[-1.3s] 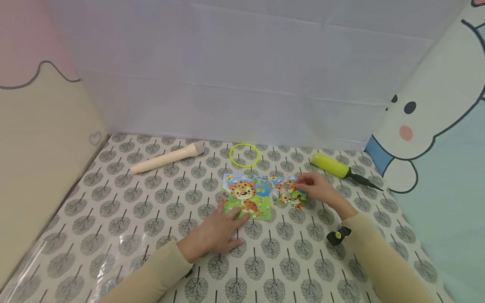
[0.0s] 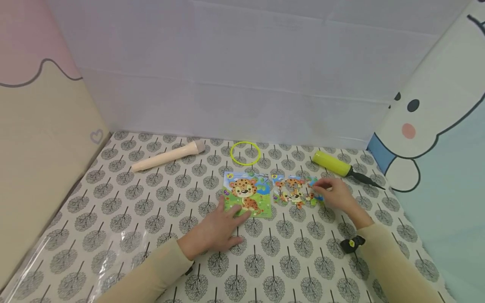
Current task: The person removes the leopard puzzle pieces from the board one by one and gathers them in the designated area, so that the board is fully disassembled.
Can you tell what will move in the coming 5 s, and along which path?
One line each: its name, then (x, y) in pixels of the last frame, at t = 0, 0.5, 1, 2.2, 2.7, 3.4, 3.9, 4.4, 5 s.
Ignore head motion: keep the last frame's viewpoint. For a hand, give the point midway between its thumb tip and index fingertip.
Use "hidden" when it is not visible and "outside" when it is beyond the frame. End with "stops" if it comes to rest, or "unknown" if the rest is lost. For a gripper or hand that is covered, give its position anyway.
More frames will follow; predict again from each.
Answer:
green corner puzzle piece with flowers: (231, 205) (231, 205) (231, 205) (232, 206) (233, 205) (234, 204) (243, 193) (278, 207) (282, 216)
right hand: (311, 188) (294, 187) (276, 186) (233, 194) (232, 195) (232, 193) (246, 183) (277, 196) (279, 204)

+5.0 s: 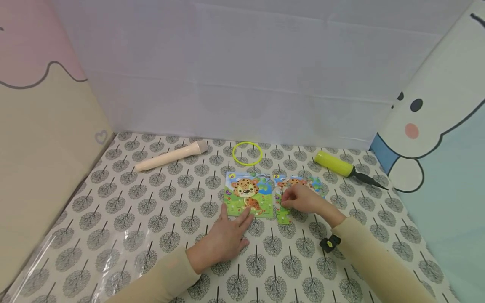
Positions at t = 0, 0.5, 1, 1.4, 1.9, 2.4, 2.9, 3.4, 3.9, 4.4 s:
right hand: (281, 204) (268, 199) (254, 195) (254, 196) (251, 197) (244, 196) (243, 199) (242, 199) (243, 199) (249, 190)

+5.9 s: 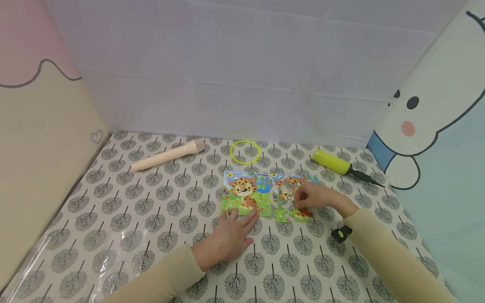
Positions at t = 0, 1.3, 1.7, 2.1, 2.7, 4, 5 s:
green grass corner puzzle piece: (263, 206) (263, 206) (264, 207) (264, 206) (263, 205) (314, 210) (321, 215)
right hand: (295, 206) (259, 198) (259, 199) (258, 199) (258, 196) (310, 200) (317, 203)

